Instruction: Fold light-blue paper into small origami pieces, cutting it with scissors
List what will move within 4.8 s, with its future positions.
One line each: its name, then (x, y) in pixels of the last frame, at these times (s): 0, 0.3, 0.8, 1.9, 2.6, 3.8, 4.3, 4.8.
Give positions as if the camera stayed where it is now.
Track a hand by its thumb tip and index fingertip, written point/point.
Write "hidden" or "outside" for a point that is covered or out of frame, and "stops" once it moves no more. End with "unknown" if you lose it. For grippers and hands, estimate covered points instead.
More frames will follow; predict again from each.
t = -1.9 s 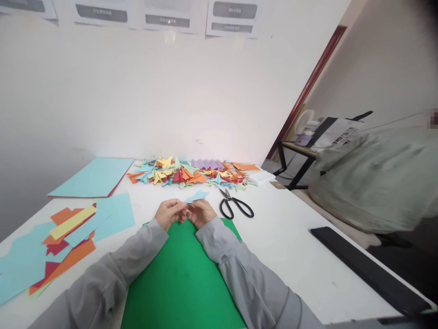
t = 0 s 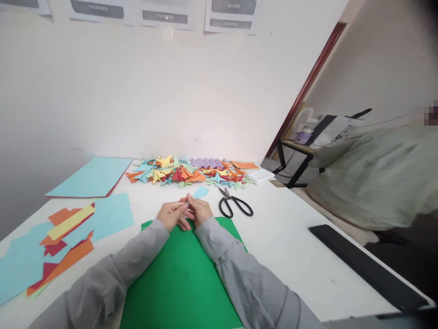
small light-blue paper airplane: (199, 194) (202, 193) (195, 196) (189, 193) (189, 199) (183, 206) (179, 214) (192, 173)
left hand: (190, 204)/(192, 213) (189, 204)/(191, 210) (188, 207)/(185, 201) (184, 205)/(186, 200) (181, 202)/(177, 200) (175, 198)/(173, 192) (168, 196)/(170, 195) (168, 196)/(170, 195)
right hand: (186, 196)/(184, 201) (191, 191)/(188, 197) (181, 199)/(179, 197) (185, 200)/(187, 199) (182, 206)/(184, 202) (182, 210)/(180, 212) (182, 217)/(175, 219) (180, 188)/(174, 176)

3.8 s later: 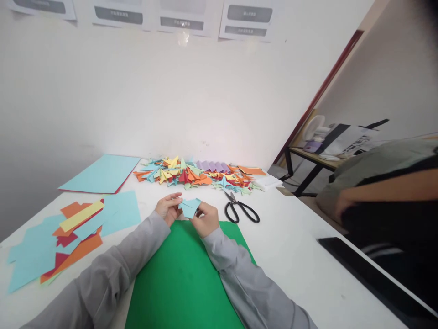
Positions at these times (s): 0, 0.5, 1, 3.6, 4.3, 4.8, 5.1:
small light-blue paper airplane: (190, 207) (189, 216) (204, 176) hidden hidden hidden hidden
light-blue rectangular paper sheet: (120, 211) (120, 211) (120, 211) (132, 195) (182, 199) (191, 204) (190, 207)
right hand: (189, 211)/(187, 213) (192, 219)/(185, 221) (191, 190)/(185, 178) (145, 196)/(148, 194) (196, 203)/(204, 191) (207, 195)/(208, 197) (207, 196)/(207, 198)

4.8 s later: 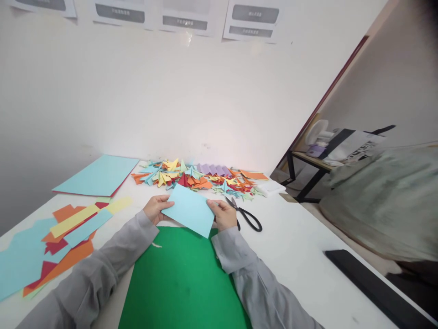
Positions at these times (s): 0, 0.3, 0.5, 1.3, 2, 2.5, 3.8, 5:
light-blue rectangular paper sheet: (190, 210) (189, 213) (192, 212) (187, 197) (185, 200) (188, 199) (188, 200) (190, 216)
left hand: (176, 203)/(178, 195) (178, 208)/(175, 184) (181, 213)/(185, 202) (180, 212)/(183, 193) (175, 195)/(176, 194) (181, 216)/(167, 180) (178, 203)/(175, 196) (188, 208)/(184, 201)
right hand: (208, 201)/(208, 203) (207, 202)/(207, 204) (212, 199)/(210, 202) (196, 209)/(198, 204) (206, 204)/(219, 188) (206, 206)/(206, 199) (199, 211)/(199, 207) (196, 209)/(200, 204)

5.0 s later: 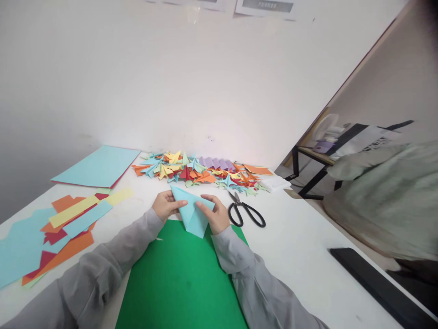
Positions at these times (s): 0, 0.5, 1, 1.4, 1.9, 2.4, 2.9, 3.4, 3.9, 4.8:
light-blue rectangular paper sheet: (193, 211) (191, 218) (188, 224) (189, 228) (190, 231) (196, 222) (195, 212) (196, 212) (197, 212) (201, 209)
left hand: (189, 202)/(185, 195) (191, 207)/(189, 199) (191, 206)/(189, 199) (188, 201)/(185, 199) (185, 196)/(182, 195) (183, 195)/(178, 194) (185, 196)/(181, 196) (187, 197)/(181, 199) (187, 198)/(184, 199) (182, 192)/(181, 196)
right hand: (198, 203)/(202, 197) (196, 206)/(197, 202) (189, 213)/(193, 214) (191, 209)/(199, 221) (188, 218)/(193, 217) (193, 210)/(199, 210) (195, 206)/(199, 202) (195, 208)/(198, 204) (198, 203)/(199, 204) (202, 201)/(203, 206)

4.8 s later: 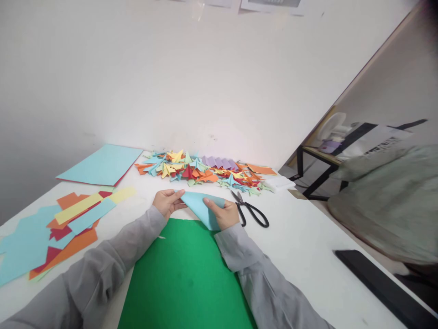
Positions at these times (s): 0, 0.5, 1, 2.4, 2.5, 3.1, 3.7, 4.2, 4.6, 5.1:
left hand: (185, 191)/(184, 194) (184, 190)/(184, 194) (182, 188)/(184, 192) (181, 191)/(180, 191) (181, 191)/(180, 191) (176, 185)/(179, 190) (189, 195)/(187, 196) (189, 194)/(187, 196) (190, 195)/(188, 197) (186, 190)/(185, 197)

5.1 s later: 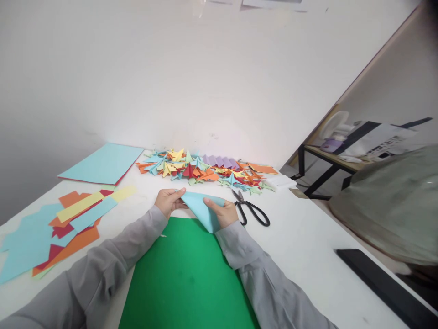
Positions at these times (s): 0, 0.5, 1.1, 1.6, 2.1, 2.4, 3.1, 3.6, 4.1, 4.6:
left hand: (186, 189)/(186, 196) (177, 181)/(186, 192) (192, 194)/(189, 203) (196, 202)/(192, 206) (187, 188)/(190, 204) (195, 200)/(193, 212) (198, 204)/(197, 214) (201, 206)/(199, 217) (202, 210)/(201, 218) (203, 216)/(201, 222)

